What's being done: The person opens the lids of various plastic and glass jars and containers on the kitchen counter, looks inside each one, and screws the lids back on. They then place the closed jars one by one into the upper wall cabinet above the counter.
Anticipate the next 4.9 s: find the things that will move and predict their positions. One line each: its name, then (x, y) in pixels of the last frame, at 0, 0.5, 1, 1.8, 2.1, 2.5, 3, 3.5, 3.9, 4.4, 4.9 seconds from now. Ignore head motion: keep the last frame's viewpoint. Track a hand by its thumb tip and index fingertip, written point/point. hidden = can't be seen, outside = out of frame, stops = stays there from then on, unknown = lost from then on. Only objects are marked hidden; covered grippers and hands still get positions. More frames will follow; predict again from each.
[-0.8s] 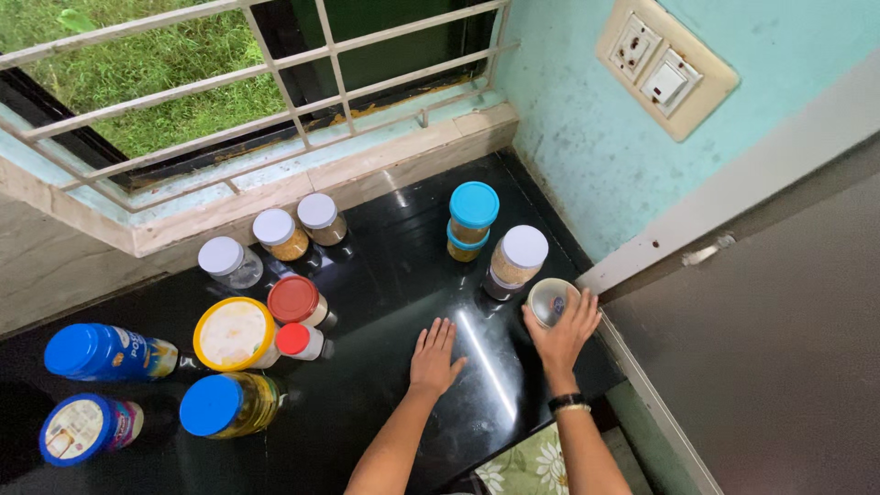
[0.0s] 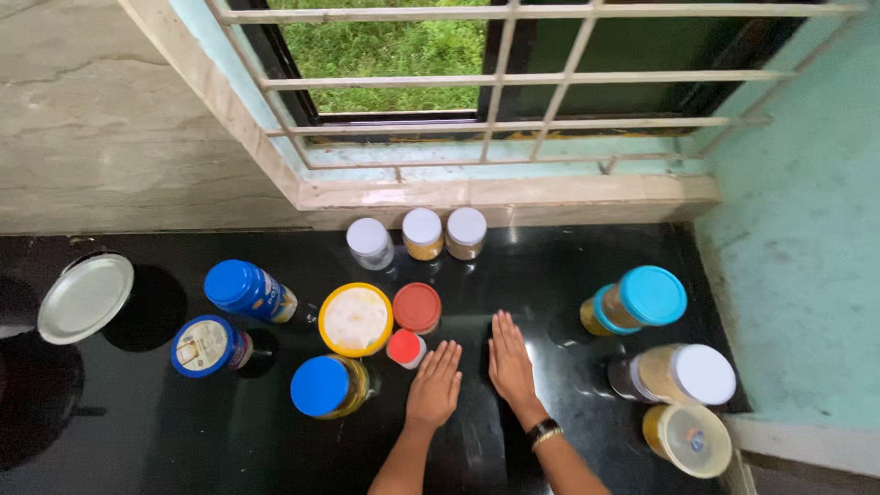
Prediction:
clear jar of brown spice: (465, 242) (466, 237) (479, 330) (470, 377) (460, 388) (441, 375) (430, 374) (434, 396) (448, 379) (452, 384) (451, 374)
white spice jar lid: (466, 226) (468, 224) (480, 319) (475, 379) (483, 376) (446, 403) (433, 404) (436, 441) (516, 393) (530, 382) (504, 411)
left hand: (458, 374)/(456, 346) (459, 372)/(458, 345) (479, 379)/(447, 333) (485, 408)/(481, 336) (455, 387)/(467, 323) (417, 335)/(464, 334) (408, 335)/(452, 342) (427, 335)/(466, 375) (425, 335)/(478, 378) (426, 340)/(476, 378) (410, 348)/(460, 352)
right hand: (491, 341)/(496, 315) (453, 249)/(469, 223) (466, 327)/(487, 297) (464, 381)/(467, 340) (474, 374)/(479, 335) (437, 401)/(449, 345) (427, 420)/(428, 351) (426, 434)/(425, 394) (561, 375)/(529, 345) (565, 356)/(543, 336) (531, 384)/(507, 358)

